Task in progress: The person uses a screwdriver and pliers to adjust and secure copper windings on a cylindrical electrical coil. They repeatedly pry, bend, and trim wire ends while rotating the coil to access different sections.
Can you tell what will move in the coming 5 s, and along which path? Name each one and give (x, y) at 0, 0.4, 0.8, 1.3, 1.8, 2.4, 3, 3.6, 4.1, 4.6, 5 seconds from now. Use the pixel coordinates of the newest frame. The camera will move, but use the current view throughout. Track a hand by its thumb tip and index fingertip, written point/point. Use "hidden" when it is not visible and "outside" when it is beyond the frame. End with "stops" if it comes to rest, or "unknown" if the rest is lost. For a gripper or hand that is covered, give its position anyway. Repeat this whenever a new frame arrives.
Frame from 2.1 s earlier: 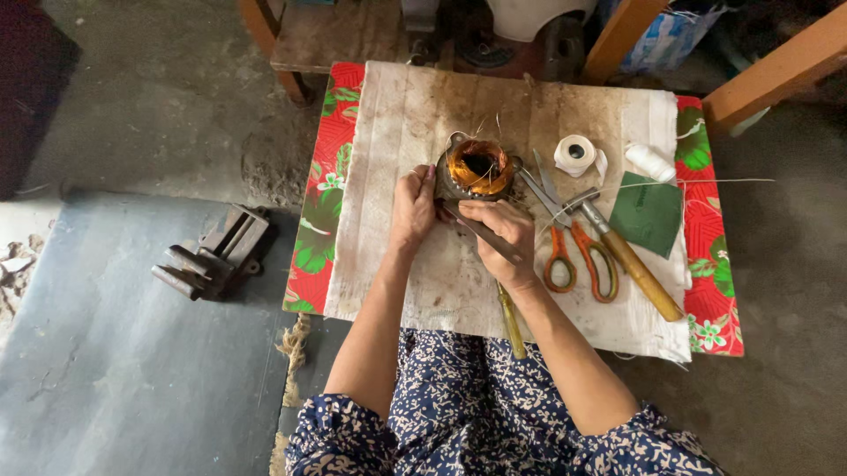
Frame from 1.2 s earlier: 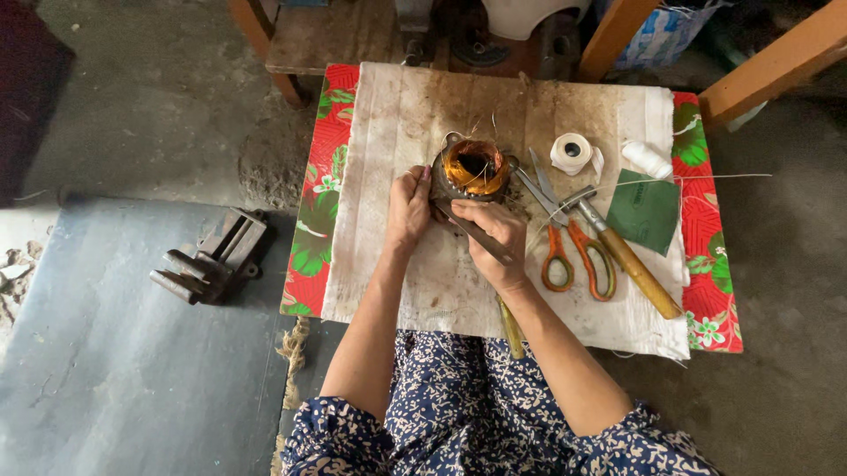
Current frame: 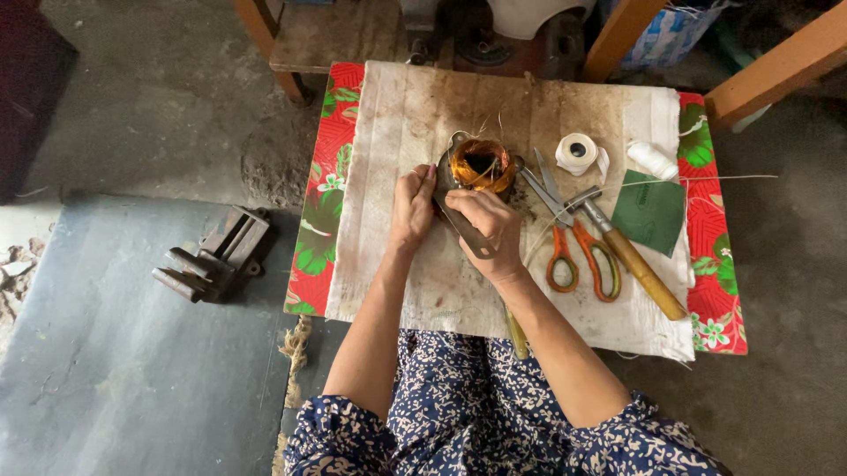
flat metal scraper blade: (464, 226) (497, 234) (521, 225) (512, 212) (515, 210) (512, 215) (503, 232) (492, 225) (486, 229) (492, 235) (476, 217)
right hand: (457, 207)/(450, 201) (486, 217)/(475, 209) (497, 215)/(487, 209) (486, 212)/(488, 207) (480, 212)/(480, 206) (479, 215)/(477, 204) (483, 220)/(477, 209) (472, 214)/(466, 203) (468, 216)/(465, 205) (471, 219)/(466, 207) (456, 205)/(455, 192)

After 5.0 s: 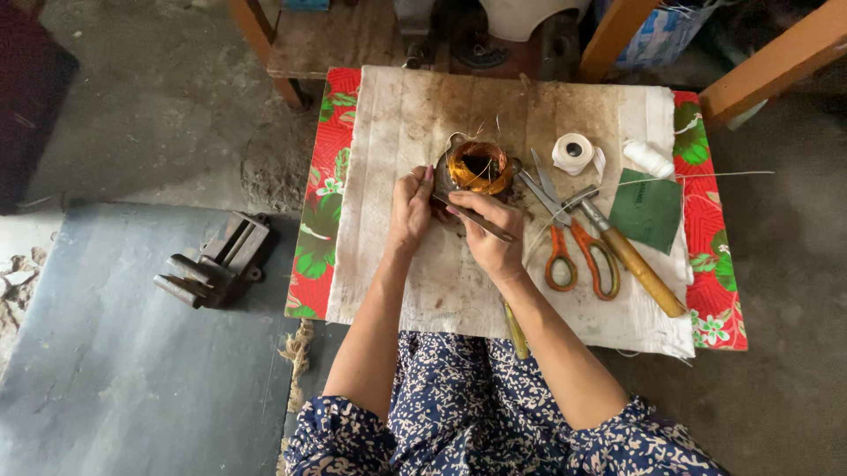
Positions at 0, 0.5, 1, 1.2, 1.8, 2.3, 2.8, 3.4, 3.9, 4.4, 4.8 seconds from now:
flat metal scraper blade: (476, 219) (530, 234) (548, 227) (531, 241) (498, 252) (528, 241) (540, 247) (525, 248) (511, 265) (501, 258) (501, 263)
right hand: (457, 208)/(455, 195) (508, 226)/(497, 213) (510, 224)/(509, 216) (500, 226)/(500, 215) (484, 236)/(482, 225) (505, 222)/(510, 216) (511, 225)/(516, 223) (505, 226)/(512, 223) (502, 242)/(499, 231) (495, 229)/(497, 220) (503, 237)/(501, 227)

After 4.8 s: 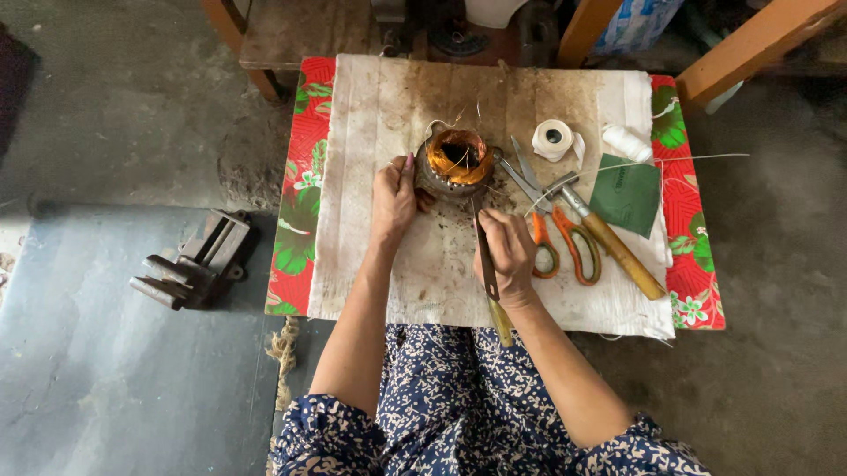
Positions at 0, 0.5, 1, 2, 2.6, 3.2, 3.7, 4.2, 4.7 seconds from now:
flat metal scraper blade: (486, 254) (491, 249) (494, 240) (496, 245) (520, 218) (515, 207) (527, 209) (524, 217) (521, 215)
right hand: (487, 227)/(485, 217) (486, 222)/(484, 211) (484, 217)/(487, 207) (487, 222)/(484, 211) (487, 214)/(488, 212) (486, 211)/(483, 208) (492, 204)/(496, 205) (494, 214)/(496, 214) (486, 216)/(487, 211)

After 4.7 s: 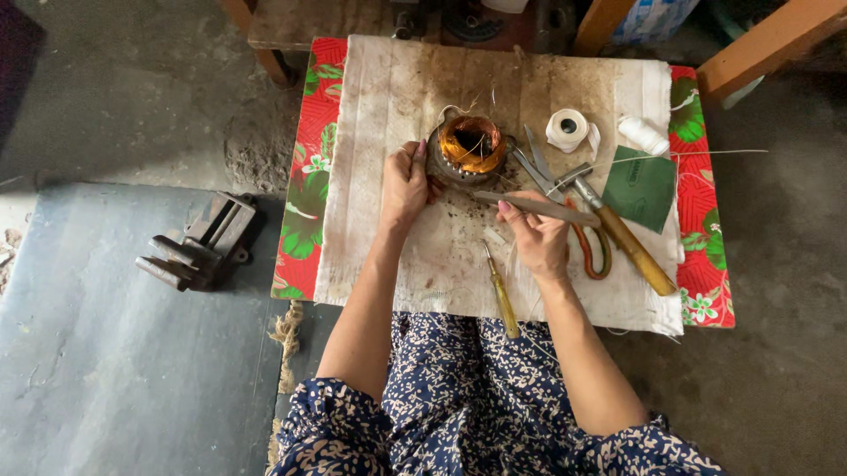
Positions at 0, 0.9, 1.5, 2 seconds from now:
flat metal scraper blade: (537, 208) (505, 215) (496, 227) (492, 217)
right hand: (502, 207)/(503, 202) (487, 205)/(485, 194) (483, 211)/(480, 202) (490, 205)/(473, 196)

